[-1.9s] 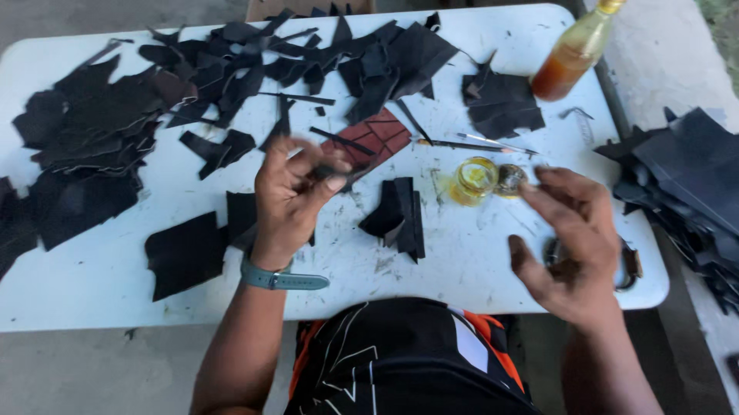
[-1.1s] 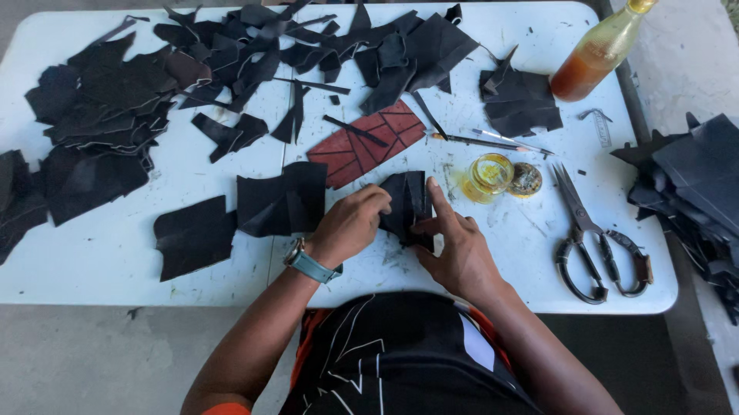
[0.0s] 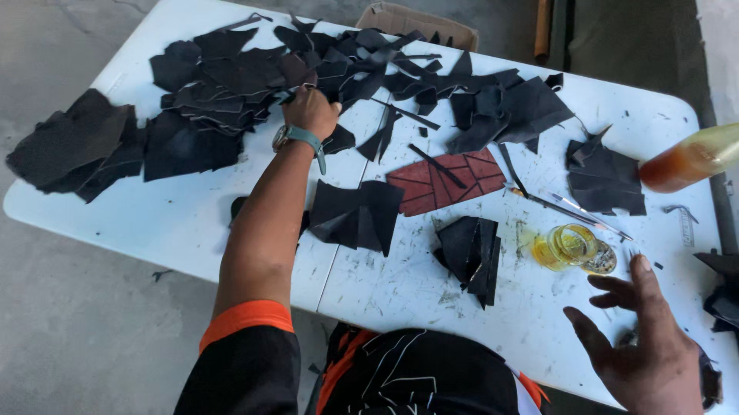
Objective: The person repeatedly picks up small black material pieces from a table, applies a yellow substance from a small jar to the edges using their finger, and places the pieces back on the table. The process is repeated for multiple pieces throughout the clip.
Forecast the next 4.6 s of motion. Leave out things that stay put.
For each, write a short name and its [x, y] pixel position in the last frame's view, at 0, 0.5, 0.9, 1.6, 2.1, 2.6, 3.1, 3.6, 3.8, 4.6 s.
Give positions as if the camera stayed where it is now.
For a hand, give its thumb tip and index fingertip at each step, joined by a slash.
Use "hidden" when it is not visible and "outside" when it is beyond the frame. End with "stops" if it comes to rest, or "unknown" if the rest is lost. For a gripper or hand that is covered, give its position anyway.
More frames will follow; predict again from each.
long narrow black leather piece: hidden [323, 84] [344, 71] [484, 219] [562, 292] [512, 264] [499, 263] [541, 300] [545, 302] [536, 288]
left hand: [337, 107]/[321, 104] [309, 84]/[299, 69] [326, 64]/[313, 38] [496, 196]/[502, 172] [560, 282]/[592, 246] [511, 253]/[532, 218] [495, 250]/[511, 217] [545, 289]/[573, 254] [551, 291]/[578, 257] [543, 277]/[566, 244]
right hand: [574, 321]/[643, 259] [574, 313]/[622, 251] [566, 283]/[568, 249] [652, 342]/[643, 286] [630, 353]/[649, 275] [606, 299]/[607, 252] [604, 293]/[572, 259] [618, 364]/[632, 292] [617, 349]/[640, 281] [579, 363]/[590, 319]

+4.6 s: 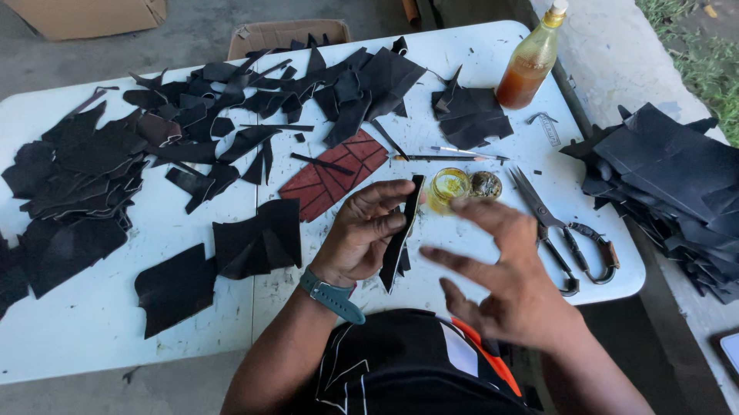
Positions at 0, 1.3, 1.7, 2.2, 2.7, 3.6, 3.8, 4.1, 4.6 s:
long narrow black leather piece: [401, 233] [372, 205] [403, 207] [396, 203] [396, 205] [382, 187] [382, 190] [383, 192] [382, 214]
left hand: [403, 221]/[410, 186] [387, 226]/[386, 189] [403, 228]/[404, 188] [395, 231]/[395, 182] [391, 237]/[403, 169] [394, 231]/[391, 178] [394, 232]/[390, 177] [394, 235]/[392, 181] [386, 226]/[390, 190]
right hand: [445, 281]/[421, 242] [497, 239]/[466, 198] [461, 287]/[426, 217] [445, 268]/[420, 221] [434, 278]/[399, 248] [443, 267]/[419, 234] [444, 270]/[419, 253] [435, 274]/[415, 253] [449, 278]/[425, 253]

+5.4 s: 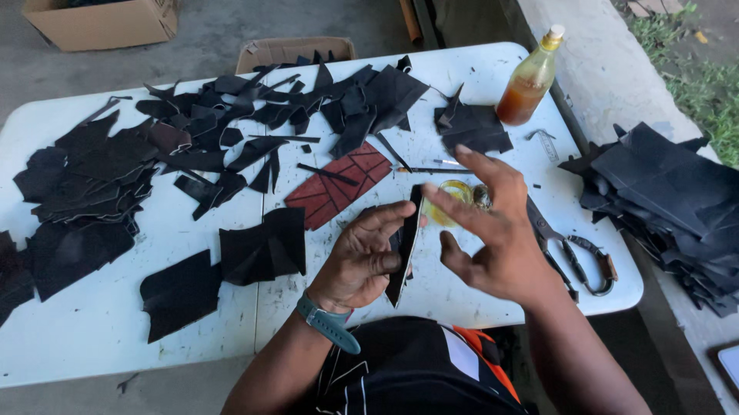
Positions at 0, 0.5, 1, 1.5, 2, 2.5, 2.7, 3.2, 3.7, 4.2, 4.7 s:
long narrow black leather piece: [405, 242] [392, 212] [386, 206] [346, 224] [364, 239] [364, 230] [364, 230] [364, 230] hidden hidden hidden
black flared leather piece: hidden hidden hidden hidden hidden hidden hidden [200, 115] [355, 184] [381, 191] [411, 229]
left hand: [397, 259]/[411, 206] [388, 237]/[393, 177] [385, 228]/[382, 172] [336, 222]/[341, 220] [348, 246]/[364, 242] [248, 197]/[240, 197] [201, 159]/[204, 140] [210, 129]/[204, 129] [348, 177]/[346, 156] [377, 196]/[376, 150] [399, 220]/[409, 187]
right hand: [451, 236]/[435, 182] [433, 287]/[401, 259] [425, 286]/[398, 268] [470, 263]/[462, 225] [454, 272]/[443, 239] [446, 257]/[434, 225] [459, 220]/[445, 184] [482, 225]/[459, 210] [519, 230]/[506, 182] [560, 223]/[560, 178] [469, 260]/[456, 204]

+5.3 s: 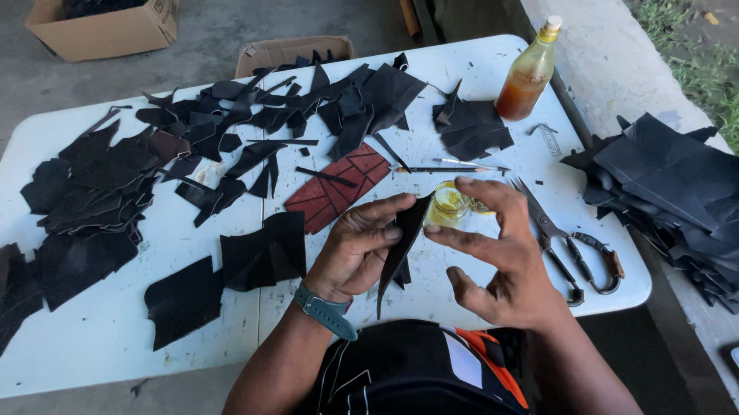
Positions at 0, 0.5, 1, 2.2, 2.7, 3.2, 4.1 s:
black flared leather piece: [403, 244] [399, 241] [394, 235] [365, 206] [371, 203] [393, 197] [387, 189]
left hand: [397, 232]/[405, 200] [395, 229]/[405, 198] [391, 228]/[398, 197] [376, 233]/[375, 200] [382, 237]/[381, 201] [399, 238]/[397, 196] [393, 244]/[392, 182]
right hand: [456, 270]/[435, 222] [443, 276]/[421, 235] [435, 290]/[420, 244] [477, 225]/[440, 199] [483, 257]/[449, 213] [455, 285]/[419, 218] [447, 278]/[411, 253]

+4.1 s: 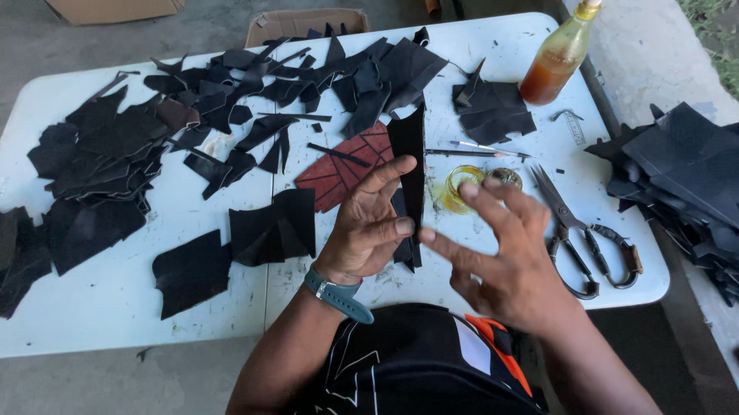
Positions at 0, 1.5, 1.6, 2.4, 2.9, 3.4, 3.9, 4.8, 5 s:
black flared leather piece: [409, 167] [419, 213] [417, 215] [394, 202] [352, 206] [361, 220] [355, 225] stops
black curved triangular leather piece: [264, 129] [264, 129] [264, 129] [264, 129] [264, 129] [264, 129] [264, 129] [332, 136] [337, 124]
left hand: [410, 226]/[412, 162] [409, 242]/[427, 172] [409, 239]/[425, 171] [394, 220]/[388, 150] [349, 200]/[352, 193] [347, 217]/[364, 218] [292, 160]/[294, 148] [315, 137]/[319, 135] [345, 154]/[341, 128]
right hand: [464, 265]/[429, 237] [463, 263]/[430, 237] [460, 267]/[429, 243] [480, 237]/[463, 199] [483, 246]/[480, 193] [473, 251]/[465, 202] [469, 236]/[458, 191] [484, 219]/[471, 199] [497, 226]/[482, 181]

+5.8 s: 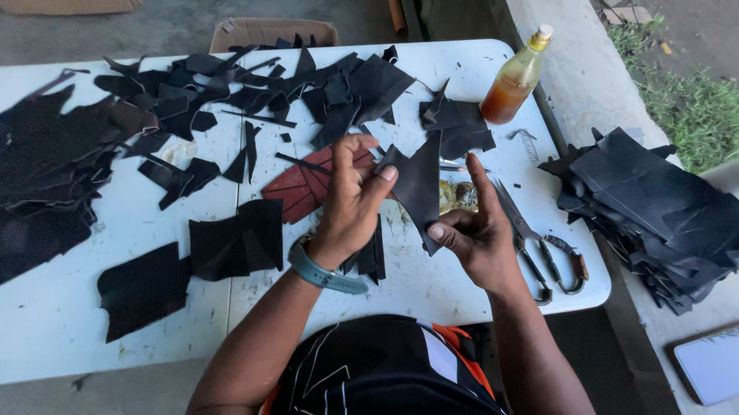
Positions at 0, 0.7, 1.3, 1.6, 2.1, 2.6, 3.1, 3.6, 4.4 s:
black curved triangular leather piece: [417, 184] [397, 200] [367, 232] [372, 235] [367, 238] [365, 236] [358, 235] [348, 225] [361, 213]
left hand: [391, 171]/[377, 144] [395, 184]/[400, 173] [385, 194]/[386, 183] [386, 200]/[382, 188] [381, 200]/[381, 187] [380, 196]/[377, 184] [370, 203]/[368, 180] [344, 207]/[329, 179] [359, 198]/[342, 180]
right hand: [432, 230]/[477, 159] [417, 236]/[467, 169] [448, 255]/[432, 202] [429, 255]/[423, 199] [410, 269]/[402, 221] [398, 274]/[387, 232] [452, 235]/[442, 199] [465, 226]/[437, 208] [498, 246]/[484, 193]

